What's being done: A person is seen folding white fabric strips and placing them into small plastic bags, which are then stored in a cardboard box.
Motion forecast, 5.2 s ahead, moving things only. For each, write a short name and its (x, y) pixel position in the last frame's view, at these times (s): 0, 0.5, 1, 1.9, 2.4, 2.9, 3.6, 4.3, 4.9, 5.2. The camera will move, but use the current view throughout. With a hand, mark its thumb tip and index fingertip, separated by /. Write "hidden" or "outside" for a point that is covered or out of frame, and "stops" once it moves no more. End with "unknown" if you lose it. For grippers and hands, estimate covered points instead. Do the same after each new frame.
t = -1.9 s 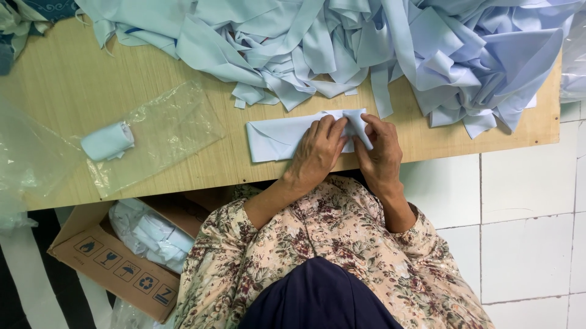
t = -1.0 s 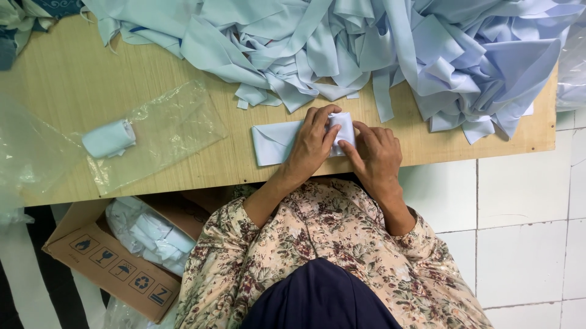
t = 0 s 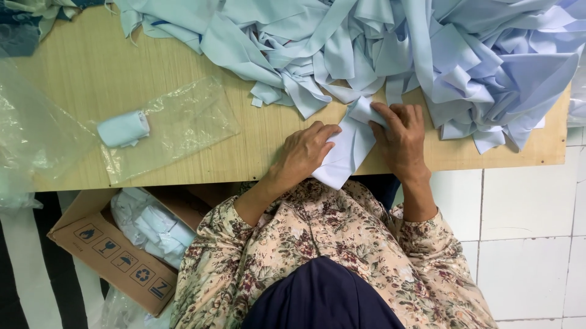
folded white fabric strip: (348, 143) (343, 148) (346, 147) (346, 150) (343, 151) (343, 153) (346, 150) (345, 160) (309, 155) (290, 133)
left hand: (330, 145)/(338, 130) (330, 147)/(336, 127) (332, 144)/(335, 132) (341, 146)/(342, 139) (335, 136)/(343, 134) (340, 146)/(342, 136) (340, 162)/(344, 147) (343, 172)/(350, 148) (290, 158)/(291, 140) (235, 126)/(223, 115)
right hand: (375, 120)/(375, 103) (367, 145)/(353, 128) (360, 136)/(369, 119) (357, 140)/(358, 132) (358, 147)/(354, 138) (356, 151)/(361, 130) (357, 148)/(352, 148) (348, 165)/(349, 143) (325, 158)/(313, 144) (305, 136)/(290, 120)

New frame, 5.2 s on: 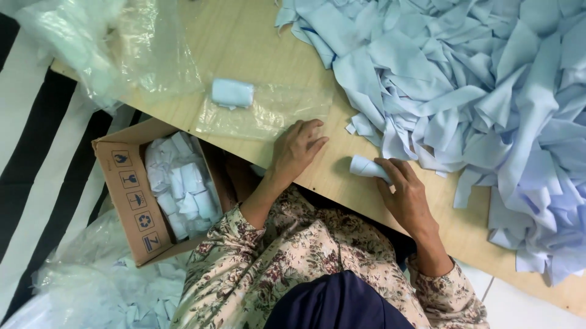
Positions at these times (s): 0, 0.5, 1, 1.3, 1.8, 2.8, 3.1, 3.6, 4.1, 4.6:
folded white fabric strip: (370, 169) (366, 137) (343, 148) (312, 137) (306, 149) (289, 151) (277, 147) (252, 136) (246, 135) (218, 109)
small clear plastic bag: (264, 111) (272, 116) (269, 128) (288, 140) (298, 146) (296, 151) (295, 150) (296, 147) (290, 139) (257, 100)
white fabric roll: (233, 93) (233, 93) (243, 106) (250, 123) (263, 126) (267, 123) (265, 121) (263, 117) (257, 110) (221, 83)
left hand: (325, 140)/(319, 126) (325, 142)/(323, 137) (332, 156)/(333, 151) (343, 167)/(344, 164) (257, 138)/(261, 122) (279, 146)/(265, 120) (289, 148)/(271, 118) (295, 150)/(280, 119) (299, 147)/(289, 116) (287, 93)/(271, 68)
right hand: (380, 178)/(378, 159) (365, 147)/(372, 127) (338, 154)/(341, 138) (307, 147)/(310, 147) (314, 156)/(309, 148) (287, 164)/(285, 144) (272, 165)/(274, 153) (288, 155)/(286, 148) (306, 160)/(293, 134) (440, 109)/(443, 83)

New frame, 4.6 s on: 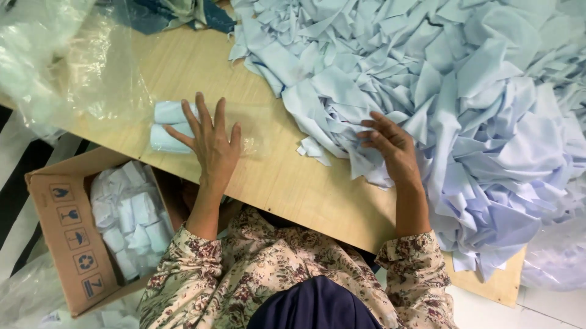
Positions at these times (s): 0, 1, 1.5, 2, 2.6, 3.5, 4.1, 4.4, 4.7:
wide white fabric piece: hidden hidden hidden (488, 38) (487, 88) (370, 232) (353, 201) (358, 202) (358, 215)
left hand: (239, 123)/(222, 100) (385, 142)/(389, 121) (381, 119)/(387, 96) (380, 127)/(387, 112) (373, 135)/(376, 113) (354, 244)/(367, 217) (299, 170)/(301, 173) (309, 175)/(309, 169) (297, 166)/(303, 165)
right hand: (373, 134)/(374, 112) (479, 99)/(517, 88) (385, 113)/(383, 109) (472, 64)/(494, 47) (491, 111)/(507, 92) (356, 232)/(360, 225) (408, 233)/(409, 222) (419, 226)/(436, 206) (429, 233)/(444, 214)

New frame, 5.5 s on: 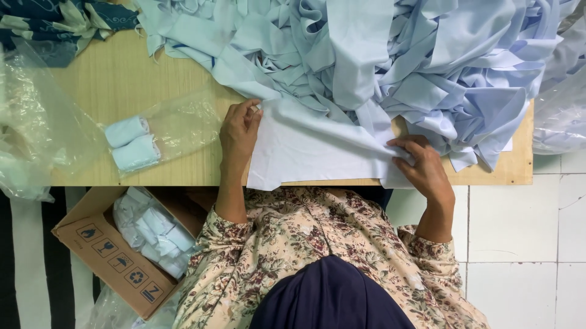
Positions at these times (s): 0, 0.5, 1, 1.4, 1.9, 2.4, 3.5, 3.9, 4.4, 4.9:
long white fabric strip: (357, 50) (360, 44) (372, 92) (343, 126) (312, 146) (295, 159) (261, 137) (264, 135) (309, 152) (326, 153)
left hand: (260, 111)/(258, 103) (299, 139)/(302, 132) (316, 153)/(319, 145) (334, 141)/(349, 152) (251, 112)/(257, 107) (206, 147)/(192, 126) (149, 120)/(153, 105) (167, 107)/(164, 99) (312, 153)/(329, 150) (308, 153)/(310, 150)
right hand: (393, 159)/(391, 144) (375, 70)/(386, 59) (378, 148)/(381, 140) (347, 209)/(339, 207) (380, 193)/(370, 198) (407, 174)/(401, 176) (382, 179)/(368, 180) (380, 191)/(361, 179) (326, 168)/(330, 129) (375, 169)/(383, 159)

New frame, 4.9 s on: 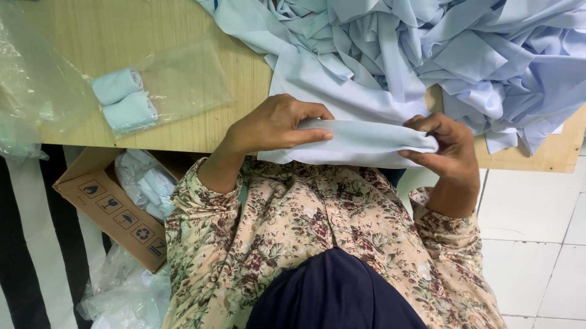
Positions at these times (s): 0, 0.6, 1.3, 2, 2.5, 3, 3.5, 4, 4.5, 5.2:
wide white fabric piece: (343, 105) (343, 105) (343, 105) (343, 105) (356, 110) (356, 106) (355, 125) (357, 127) (359, 131) (353, 129)
long white fabric strip: (353, 143) (363, 130) (387, 126) (382, 122) (377, 131) (377, 131) (377, 131) (377, 131) (377, 131) (359, 144)
left hand: (326, 134)/(328, 130) (298, 114)/(292, 111) (299, 109)/(299, 98) (299, 97)/(301, 86) (291, 65)/(290, 59) (283, 59)/(282, 55) (268, 101)/(273, 98) (269, 103)/(275, 105) (292, 113)/(298, 105) (287, 167)/(300, 149)
right hand: (400, 154)/(412, 144) (457, 154)/(451, 131) (487, 150)/(488, 129) (410, 131)/(408, 116) (420, 124)/(426, 113) (434, 109)/(441, 95) (443, 131)/(438, 132) (440, 137)/(444, 123) (467, 146)/(464, 133) (383, 171)/(391, 159)

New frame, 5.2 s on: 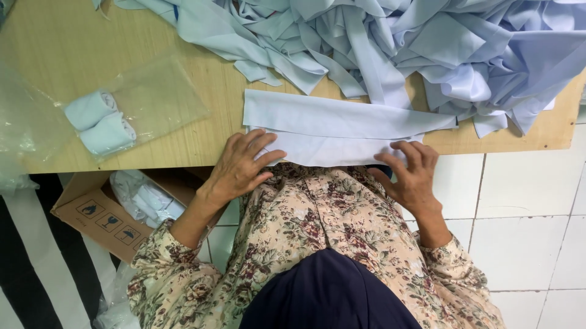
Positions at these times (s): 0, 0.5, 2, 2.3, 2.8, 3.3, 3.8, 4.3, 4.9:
wide white fabric piece: (334, 128) (334, 129) (342, 123) (345, 122) (343, 124) (344, 125) (320, 123) (305, 120) (303, 121)
left hand: (273, 172)/(283, 154) (268, 158)/(270, 154) (332, 150)/(337, 140) (337, 143)/(336, 133) (347, 140)/(350, 119) (351, 139)/(354, 115) (340, 138)/(335, 127) (321, 120)/(323, 90) (311, 125)/(319, 108)
right hand: (371, 166)/(377, 153) (390, 155)/(386, 151) (407, 135)/(413, 126) (440, 127)/(450, 116) (415, 134)/(432, 125) (413, 145)/(422, 139) (356, 136)/(360, 118) (352, 115)/(335, 94) (365, 109)/(338, 85)

